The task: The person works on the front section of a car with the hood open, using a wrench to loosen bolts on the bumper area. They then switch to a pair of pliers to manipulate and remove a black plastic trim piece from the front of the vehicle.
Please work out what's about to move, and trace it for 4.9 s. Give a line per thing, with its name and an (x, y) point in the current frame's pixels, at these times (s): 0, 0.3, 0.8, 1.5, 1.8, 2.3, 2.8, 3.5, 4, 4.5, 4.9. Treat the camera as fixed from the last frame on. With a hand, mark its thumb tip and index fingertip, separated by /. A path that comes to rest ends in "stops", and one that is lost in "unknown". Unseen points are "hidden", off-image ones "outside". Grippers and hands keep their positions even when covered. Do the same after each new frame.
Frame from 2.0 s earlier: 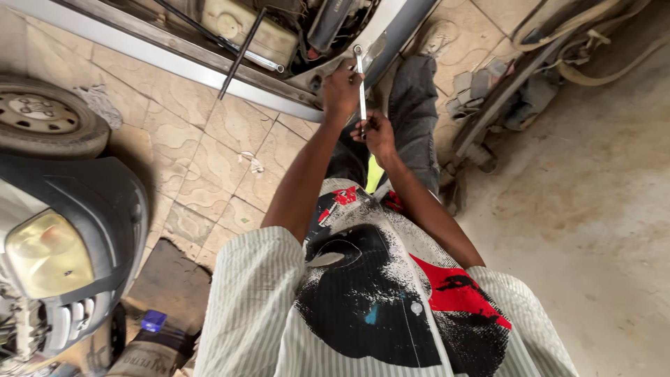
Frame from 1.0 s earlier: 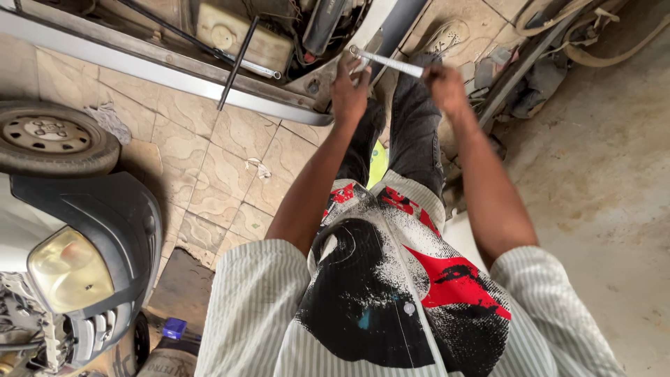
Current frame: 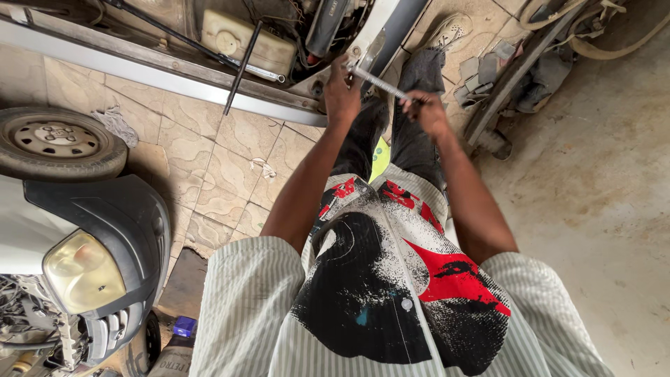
silver ring wrench: (385, 87) (381, 96) (421, 107) (438, 103) (451, 94) outside outside outside outside outside outside
left hand: (357, 70)/(345, 50) (346, 65)/(349, 43) (332, 47)/(335, 45) (321, 39)/(314, 36) (335, 103)/(329, 103) (347, 23)/(342, 20) (367, 8)/(356, 6) outside (528, 55)/(516, 55) (528, 62)/(517, 63) (533, 71)/(522, 69)
right hand: (408, 103)/(400, 104) (394, 121)/(389, 121) (425, 137)/(421, 136) (439, 130)/(430, 134) (447, 122)/(440, 120) outside outside outside outside outside outside

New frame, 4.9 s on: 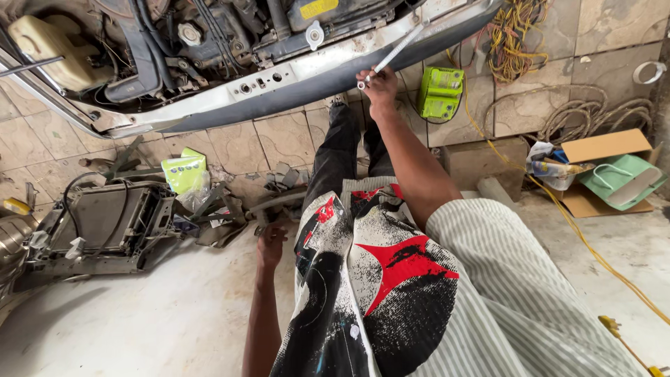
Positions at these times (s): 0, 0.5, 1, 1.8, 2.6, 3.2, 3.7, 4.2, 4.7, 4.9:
silver ring wrench: (392, 54) (395, 50) (406, 44) (474, 48) (441, 53) (437, 37) (435, 34) (429, 31) (489, 43) (506, 24)
left hand: (283, 228)/(283, 221) (289, 230)/(289, 224) (294, 245)/(293, 239) (306, 237)/(306, 230) (314, 222)/(312, 216) (322, 233)/(321, 226) (320, 234)/(319, 227) (319, 236)/(318, 229) (320, 231)/(321, 225) (319, 226)/(319, 219)
right hand: (365, 62)/(369, 59) (368, 62)/(371, 59) (378, 51)/(378, 50) (466, 62)/(472, 48) (421, 60)/(424, 56) (419, 46)/(415, 45) (415, 42)/(412, 40) (407, 32)/(400, 30) (495, 61)/(492, 58) (495, 39)/(491, 44)

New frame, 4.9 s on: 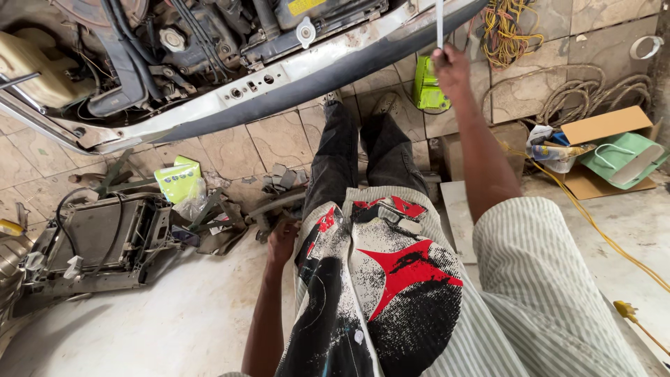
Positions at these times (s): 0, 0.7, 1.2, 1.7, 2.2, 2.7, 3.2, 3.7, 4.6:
silver ring wrench: (440, 26) (386, 49) (380, 40) (403, 51) (454, 35) (389, 57) (400, 49) (406, 68) (404, 82)
left hand: (295, 226)/(295, 219) (297, 231)/(297, 224) (299, 228)/(299, 221) (301, 228)/(301, 221) (305, 213)/(303, 208) (302, 213)/(300, 208) (302, 215)/(300, 208) (269, 207)/(271, 201) (218, 189)/(219, 183)
right hand: (432, 40)/(429, 45) (370, 49)/(372, 49) (366, 42)/(362, 39) (389, 62)/(390, 62) (435, 39)/(438, 51) (383, 60)/(378, 62) (389, 40)/(390, 43) (402, 49)/(402, 58) (394, 86)/(404, 80)

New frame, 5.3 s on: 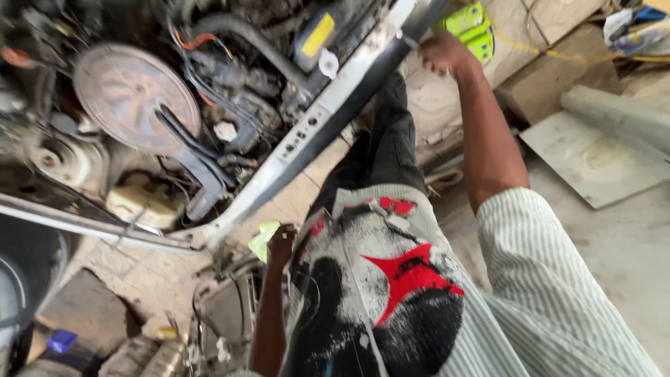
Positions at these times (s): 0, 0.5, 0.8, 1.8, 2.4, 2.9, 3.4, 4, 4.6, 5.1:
silver ring wrench: (421, 48) (394, 68) (388, 76) (402, 61) (405, 64) (409, 58) (388, 74) (390, 74) (385, 77) (410, 103)
left hand: (293, 229)/(293, 221) (302, 231)/(299, 225) (298, 234)/(296, 229) (302, 232)/(300, 227) (301, 234)/(299, 229) (301, 236)/(299, 230) (300, 241)/(297, 237) (301, 237)/(301, 230) (300, 233)/(300, 227) (297, 199)/(296, 192)
right hand: (413, 51)/(411, 53) (384, 71)/(396, 61) (380, 72)/(384, 67) (395, 59)/(395, 63) (403, 68)/(397, 59) (400, 57)/(399, 62) (390, 39)/(364, 55) (370, 85)/(373, 80) (372, 74)/(374, 76) (403, 107)/(404, 105)

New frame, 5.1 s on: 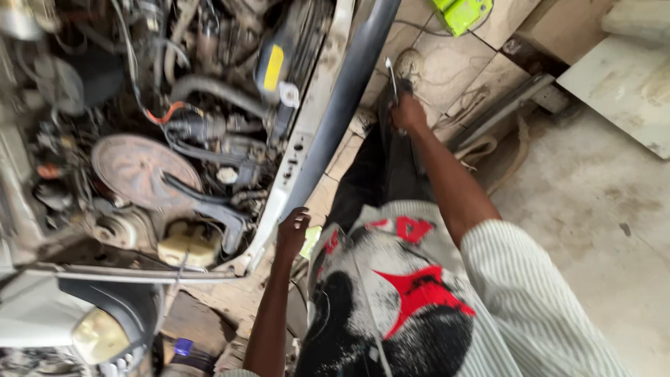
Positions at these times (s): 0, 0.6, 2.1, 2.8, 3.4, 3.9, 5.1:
silver ring wrench: (396, 94) (365, 84) (333, 86) (333, 84) (333, 77) (349, 81) (347, 86)
left hand: (307, 219)/(307, 212) (337, 27)/outside (331, 29)/(320, 10) stops
right hand: (388, 101)/(390, 97) (365, 94)/(364, 83) (325, 97)/(339, 83) (329, 89)/(333, 82) (330, 81)/(337, 61) (343, 86)/(342, 82) (343, 84)/(344, 68)

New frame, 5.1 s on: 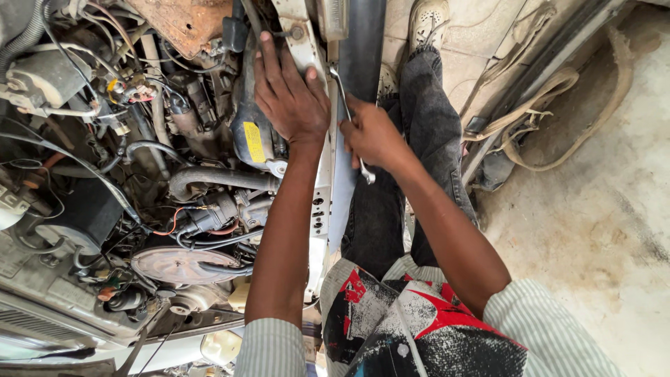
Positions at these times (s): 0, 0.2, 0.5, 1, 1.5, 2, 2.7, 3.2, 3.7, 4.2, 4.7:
silver ring wrench: (350, 121) (343, 125) (350, 118) (341, 121) (336, 114) (354, 131) (350, 129) (343, 116) (376, 91) (358, 121) (345, 113)
right hand: (343, 125)/(339, 96) (337, 128)/(343, 95) (349, 124)/(343, 100) (337, 128)/(345, 91) (324, 111)/(332, 86) (345, 121)/(346, 99) (343, 120)/(344, 88) (332, 107)/(342, 78) (353, 86)/(339, 90) (350, 114)/(358, 97) (339, 94)/(346, 89)

